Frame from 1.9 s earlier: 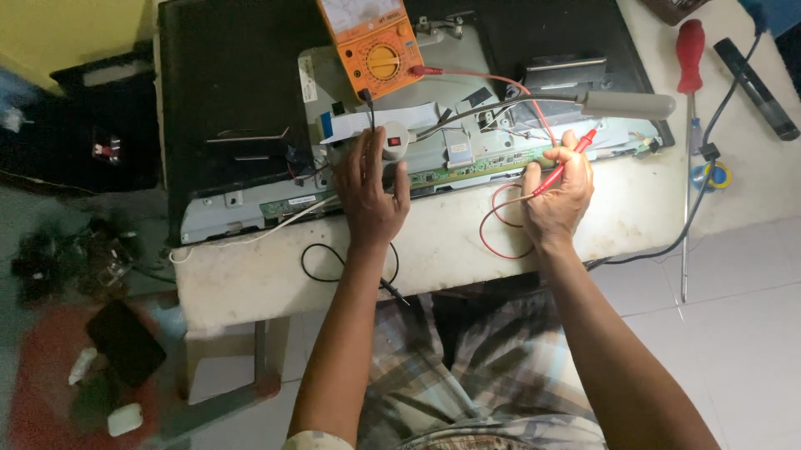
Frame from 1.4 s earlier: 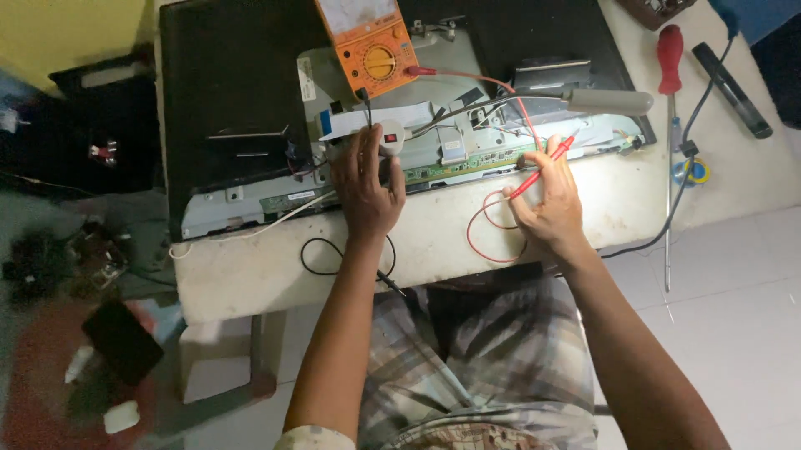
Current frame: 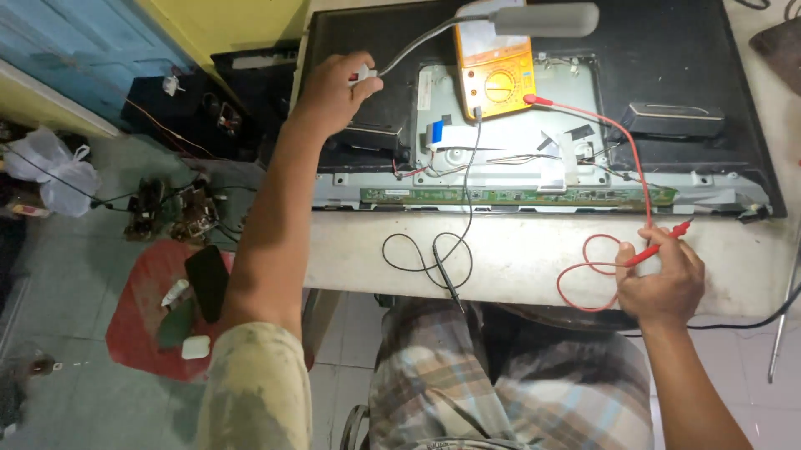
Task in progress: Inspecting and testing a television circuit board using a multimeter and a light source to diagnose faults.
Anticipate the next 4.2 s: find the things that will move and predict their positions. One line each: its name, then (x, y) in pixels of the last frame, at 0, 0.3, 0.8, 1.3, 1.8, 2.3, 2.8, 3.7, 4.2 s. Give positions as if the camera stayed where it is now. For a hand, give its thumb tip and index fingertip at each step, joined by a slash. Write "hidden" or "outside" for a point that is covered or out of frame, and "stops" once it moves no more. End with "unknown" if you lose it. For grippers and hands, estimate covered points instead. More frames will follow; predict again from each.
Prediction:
white gooseneck LED lamp: (363, 79) (382, 99) stops
red test probe with lead: (657, 246) (658, 247) (658, 244) (661, 239) (749, 197) (679, 211) (698, 207) (738, 43) (750, 85)
black test probe with lead: (447, 278) (447, 278) (447, 278) (447, 278) (447, 278) (447, 278) (459, 283) (463, 277) (467, 273)
left hand: (378, 81)/(372, 72) (394, 101)/(391, 97) (403, 95)/(396, 69) (471, 247)/(466, 233) (467, 246)/(463, 234) (465, 243)/(462, 234) (465, 247)/(441, 261) (455, 249)/(439, 259) (456, 250)/(441, 260)
right hand: (631, 249)/(643, 233) (629, 249)/(643, 231) (632, 248)/(655, 225) (657, 242)/(665, 231) (713, 227)/(726, 193) (636, 239)/(647, 212) (661, 247)/(662, 232) (779, 58)/(755, 59) (664, 154)/(670, 127)

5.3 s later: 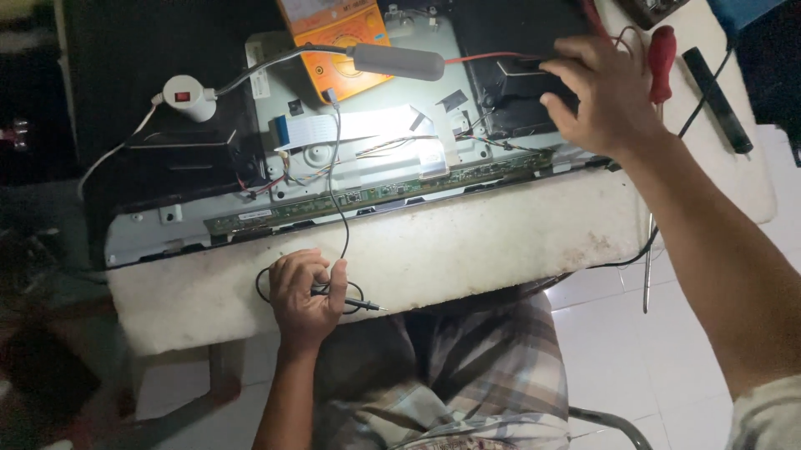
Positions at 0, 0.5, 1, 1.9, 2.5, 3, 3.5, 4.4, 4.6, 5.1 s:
black test probe with lead: (354, 301) (355, 303) (356, 303) (319, 266) stops
black rectangular TV speaker: (538, 82) (537, 81) (536, 87) (560, 118) (550, 119) (546, 131) (546, 146) (542, 146) (544, 150) (535, 140)
left hand: (339, 264)/(325, 283) (341, 265)/(327, 284) (342, 266)/(327, 283) (368, 232)/(351, 238) (522, 132)/(508, 103) (497, 130)/(516, 105) (483, 140)/(510, 124) (472, 158)/(484, 140) (475, 158)/(489, 146) (482, 148)/(489, 141)
right hand: (544, 98)/(545, 65) (526, 103)/(525, 53) (537, 107)/(535, 63) (582, 134)/(589, 90) (580, 146)/(599, 124) (578, 161)/(594, 129) (574, 165)/(591, 127) (578, 163)/(588, 130) (578, 161)/(587, 126) (580, 158)/(595, 129)

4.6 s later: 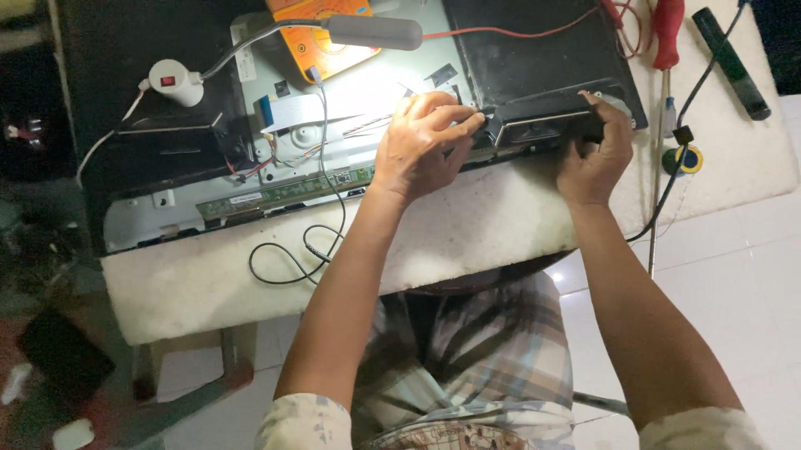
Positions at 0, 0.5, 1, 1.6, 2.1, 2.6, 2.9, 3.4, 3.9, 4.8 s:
black rectangular TV speaker: (542, 126) (537, 116) (532, 99) (540, 114) (539, 119) (539, 121) (537, 120) (539, 125) stops
left hand: (469, 137)/(482, 124) (475, 127)/(482, 118) (475, 119)/(475, 116) (479, 127)/(484, 121) (473, 137)/(481, 127) (472, 137)/(478, 124) (479, 146)/(481, 128) (482, 150)/(481, 134) (409, 202)/(408, 181) (408, 194)/(408, 180)
right hand: (578, 137)/(586, 99) (581, 134)/(596, 102) (589, 129)/(586, 115) (595, 120)/(589, 96) (590, 99)/(587, 94) (588, 93)/(599, 94) (582, 92)/(589, 87) (599, 104)/(579, 99) (577, 148)/(590, 109) (615, 150)/(629, 132)

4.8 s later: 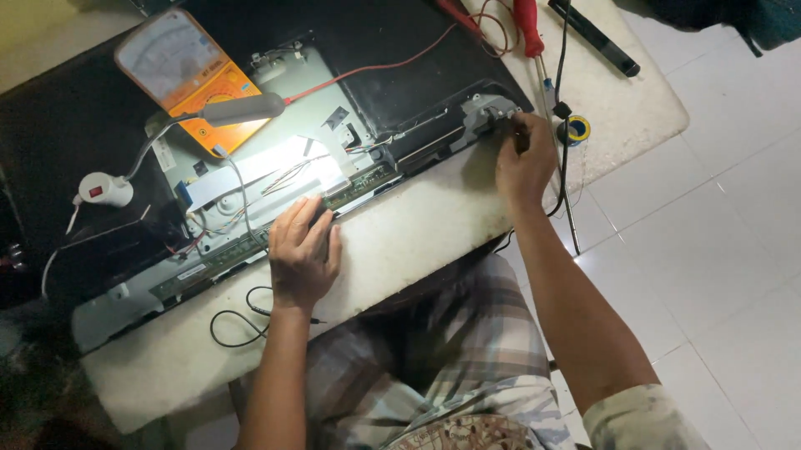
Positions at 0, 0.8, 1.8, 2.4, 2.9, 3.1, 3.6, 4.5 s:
small dark wired button board: (517, 127) (512, 128) (520, 114) (521, 117) (506, 122) (511, 125) (490, 125) (514, 122)
right hand: (514, 136)/(518, 118) (502, 135)/(515, 125) (525, 124)/(525, 103) (529, 123)/(525, 109) (512, 141)/(515, 126) (523, 140)/(530, 125) (496, 152)/(497, 145) (510, 135)/(519, 110)

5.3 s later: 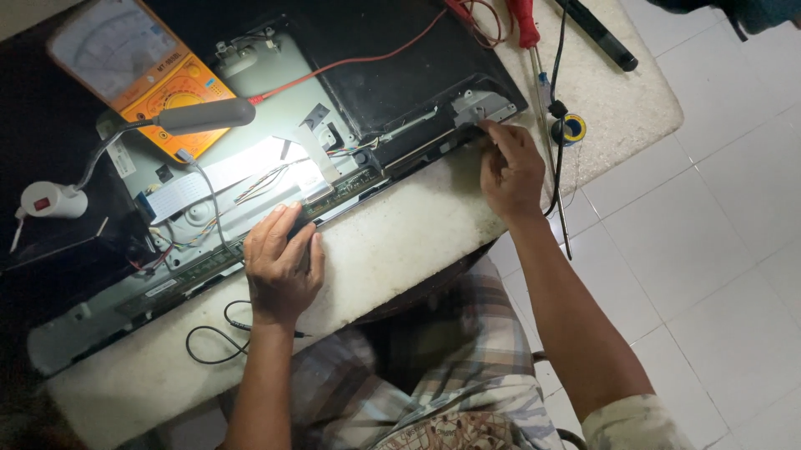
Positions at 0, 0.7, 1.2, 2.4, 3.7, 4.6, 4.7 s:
orange analog multimeter: (144, 77) (144, 77) (144, 77) (144, 77) (220, 30) outside outside
left hand: (317, 234)/(316, 228) (316, 234)/(315, 228) (317, 233)/(316, 227) (313, 237)/(310, 231) (300, 236)/(300, 229) outside outside
right hand: (493, 150)/(480, 125) (487, 131)/(510, 106) (486, 133)/(503, 116) (356, 125)/(359, 102) (231, 50)/(238, 37) outside outside

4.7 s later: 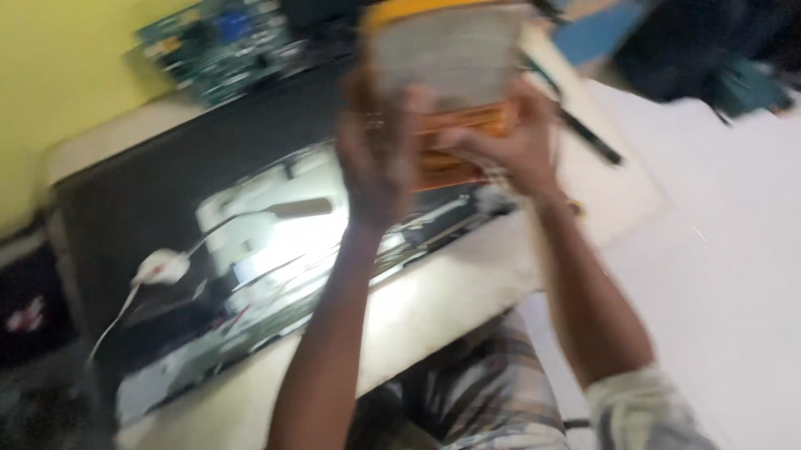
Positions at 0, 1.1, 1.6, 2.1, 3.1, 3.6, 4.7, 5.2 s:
orange analog multimeter: (444, 94) outside outside (539, 4) (662, 49) (629, 172) (598, 157) (598, 152)
red test probe with lead: hidden (443, 41) (468, 103) (495, 168) (550, 177) (549, 191) hidden hidden
black test probe with lead: hidden hidden hidden hidden (692, 181) (662, 236) (631, 238) hidden
left hand: (412, 105)/(403, 84) outside outside outside outside/(633, 55) (541, 200)/(550, 184) (565, 152)/(549, 163) (563, 172)/(553, 155)
right hand: (442, 137)/(464, 87) (543, 15)/outside unknown

